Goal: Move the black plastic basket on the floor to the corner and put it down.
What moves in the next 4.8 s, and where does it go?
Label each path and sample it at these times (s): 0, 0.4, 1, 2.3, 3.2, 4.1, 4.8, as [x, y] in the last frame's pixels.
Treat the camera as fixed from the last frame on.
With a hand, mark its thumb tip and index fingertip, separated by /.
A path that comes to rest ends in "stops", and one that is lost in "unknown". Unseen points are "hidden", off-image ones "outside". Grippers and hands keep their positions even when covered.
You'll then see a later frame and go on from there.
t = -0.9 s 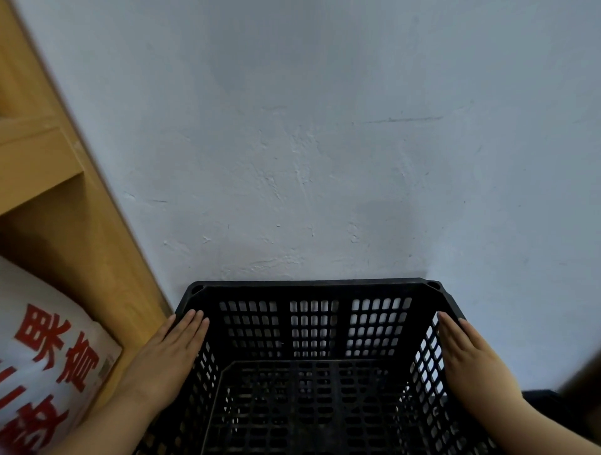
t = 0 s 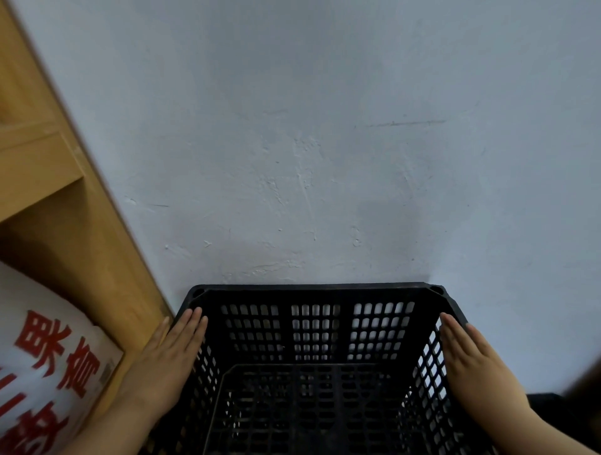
black plastic basket: [554, 415] [554, 415] [554, 415] outside outside outside hidden
left hand: [154, 392]/[196, 320] [155, 384]/[201, 320] [344, 357]/[317, 310] outside/[438, 428] outside/[460, 447] outside unknown
right hand: [442, 350]/[440, 327] [446, 359]/[445, 335] [532, 362]/[543, 331] outside/[582, 433] outside outside unknown

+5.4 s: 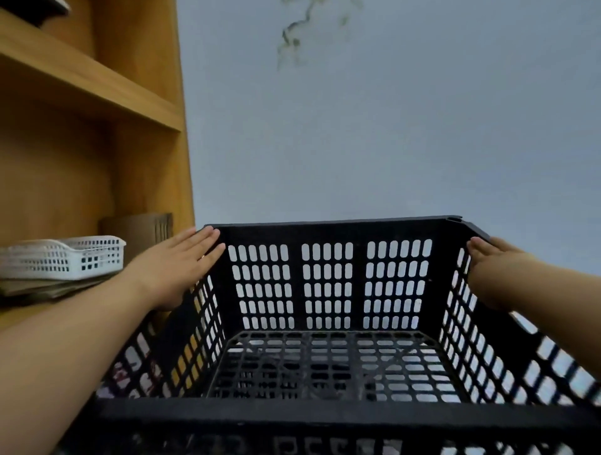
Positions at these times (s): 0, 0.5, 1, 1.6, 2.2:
black plastic basket: [333, 347] [273, 325] [264, 329] [262, 348] [265, 343]
left hand: [181, 276]/[227, 237] [178, 283]/[210, 260] [190, 293]/[214, 266] stops
right hand: [483, 286]/[466, 265] [368, 298]/[366, 287] [360, 300]/[358, 287] [376, 311]/[373, 292] [373, 304]/[372, 290]

